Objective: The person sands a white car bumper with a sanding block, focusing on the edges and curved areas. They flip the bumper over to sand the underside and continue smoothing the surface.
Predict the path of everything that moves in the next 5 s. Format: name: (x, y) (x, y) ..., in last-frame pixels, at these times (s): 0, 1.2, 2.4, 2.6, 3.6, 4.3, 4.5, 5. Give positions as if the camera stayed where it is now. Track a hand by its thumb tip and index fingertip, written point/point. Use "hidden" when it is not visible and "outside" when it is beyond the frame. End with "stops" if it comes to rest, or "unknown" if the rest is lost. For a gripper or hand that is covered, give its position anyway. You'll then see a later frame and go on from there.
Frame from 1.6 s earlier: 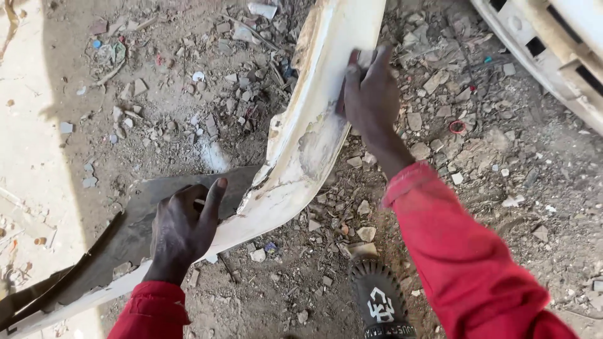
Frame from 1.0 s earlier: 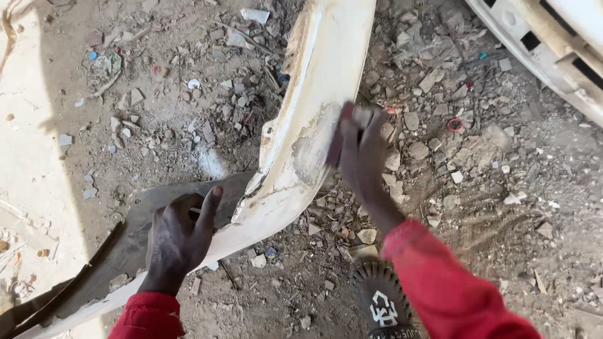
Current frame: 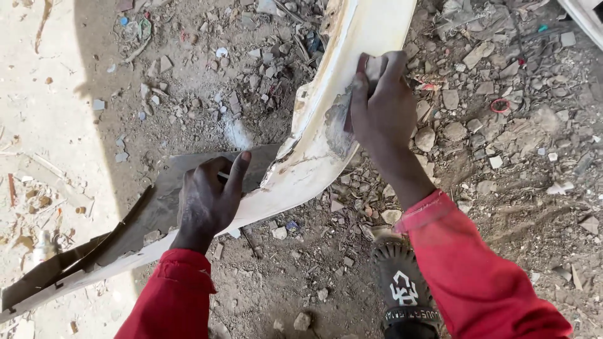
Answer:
reddish-brown sanding block: (364, 89) (353, 95) (336, 152) (333, 149) (336, 147) (365, 90) (331, 153) (336, 156)
white car bumper with grey patches: (322, 143) (319, 141) (340, 113) (338, 108) (335, 105) (325, 136) (332, 112) (335, 116)
left hand: (248, 154)/(234, 193) (248, 155)/(234, 194) (289, 175)/(270, 180) (287, 171)/(266, 180) (314, 183)/(280, 183) (322, 177)/(286, 175) (315, 166)/(284, 174) (296, 162)/(280, 166)
right hand: (362, 74)/(381, 65) (350, 76)/(370, 69) (327, 150)/(346, 126) (323, 149)/(344, 125) (316, 153)/(352, 125) (352, 87)/(393, 59) (319, 160)/(344, 135) (322, 163)/(349, 136)

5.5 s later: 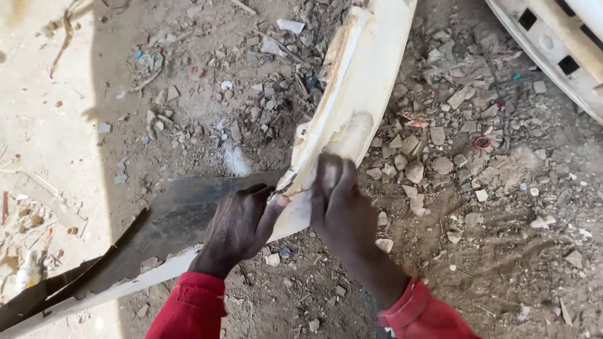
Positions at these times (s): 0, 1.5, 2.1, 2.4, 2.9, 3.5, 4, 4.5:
reddish-brown sanding block: (327, 181) (350, 96) (355, 79) (358, 85) (358, 86) (355, 96) (366, 53) (369, 48)
white car bumper with grey patches: (328, 147) (322, 174) (320, 171) (321, 172) (320, 176) (319, 175) (322, 169) (322, 169)
left hand: (285, 193)/(273, 204) (280, 198)/(265, 224) (281, 200)/(268, 222) (282, 199)/(263, 222) (284, 202)/(267, 221) (282, 203)/(273, 207) (283, 200)/(276, 196) (282, 203)/(277, 211)
right hand: (315, 191)/(343, 167) (343, 87)/(368, 78) (352, 63)/(375, 60) (342, 89)/(378, 67) (351, 89)/(375, 72) (342, 104)/(380, 79) (355, 56)/(385, 39) (361, 48)/(382, 34)

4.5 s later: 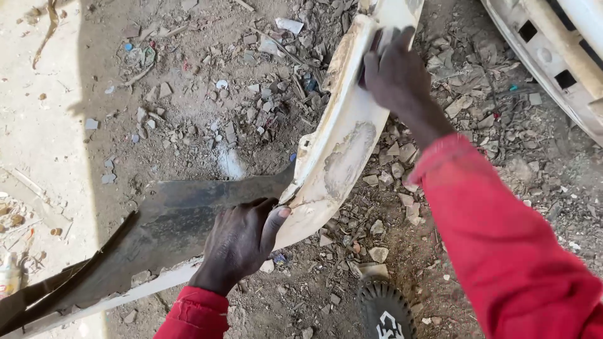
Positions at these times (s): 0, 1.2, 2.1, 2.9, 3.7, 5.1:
reddish-brown sanding block: (380, 51) (361, 96) (380, 33) (381, 34) (364, 139) (381, 81)
left hand: (285, 210)/(279, 216) (284, 208)/(276, 223) (284, 211)/(277, 219) (282, 211)/(275, 222) (289, 212)/(280, 223) (277, 214)/(272, 197)
right hand: (371, 51)/(394, 38) (356, 94)/(380, 85) (380, 20)/(397, 20) (373, 20)/(405, 10) (361, 142)/(369, 135) (380, 82)/(391, 72)

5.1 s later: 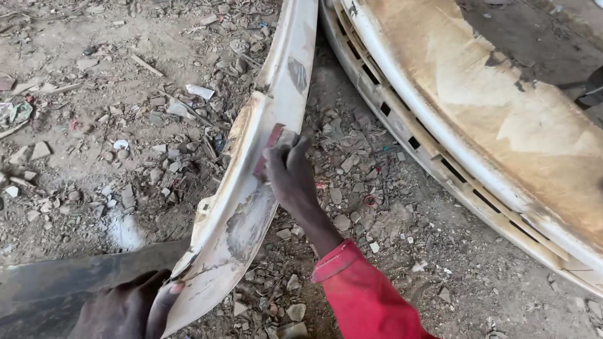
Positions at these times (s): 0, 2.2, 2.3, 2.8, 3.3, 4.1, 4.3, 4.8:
reddish-brown sanding block: (274, 147) (246, 158) (276, 132) (285, 134) (283, 139) (289, 147) (275, 222) (282, 210)
white car bumper with grey patches: (234, 237) (214, 231) (226, 229) (231, 236) (228, 235) (226, 241) (224, 239) (223, 233)
left hand: (175, 287)/(171, 267) (222, 275)/(208, 249) (187, 286)/(169, 259) (190, 294)/(150, 307) (185, 297)/(147, 309) (177, 297)/(147, 311) (175, 292)/(145, 307) (164, 295)/(141, 296)
right hand: (272, 148)/(283, 139) (247, 169)/(257, 168) (268, 144)/(273, 127) (283, 129)/(295, 125) (280, 132)/(295, 130) (291, 143)/(309, 121) (274, 217)/(289, 197) (281, 209)/(297, 188)

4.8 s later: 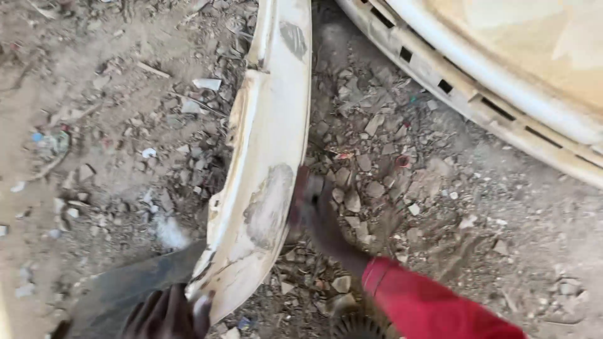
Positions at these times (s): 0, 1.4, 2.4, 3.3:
reddish-brown sanding block: (304, 193) (297, 204) (305, 104) (328, 282)
white car bumper with grey patches: (251, 226) (250, 228) (253, 227) (259, 237)
left hand: (207, 293)/(188, 296) (213, 289)/(188, 286) (209, 296)/(189, 308) (220, 295)/(198, 314)
right hand: (303, 192)/(317, 167) (295, 205)/(304, 185) (301, 105)/(310, 88) (342, 275)/(312, 293)

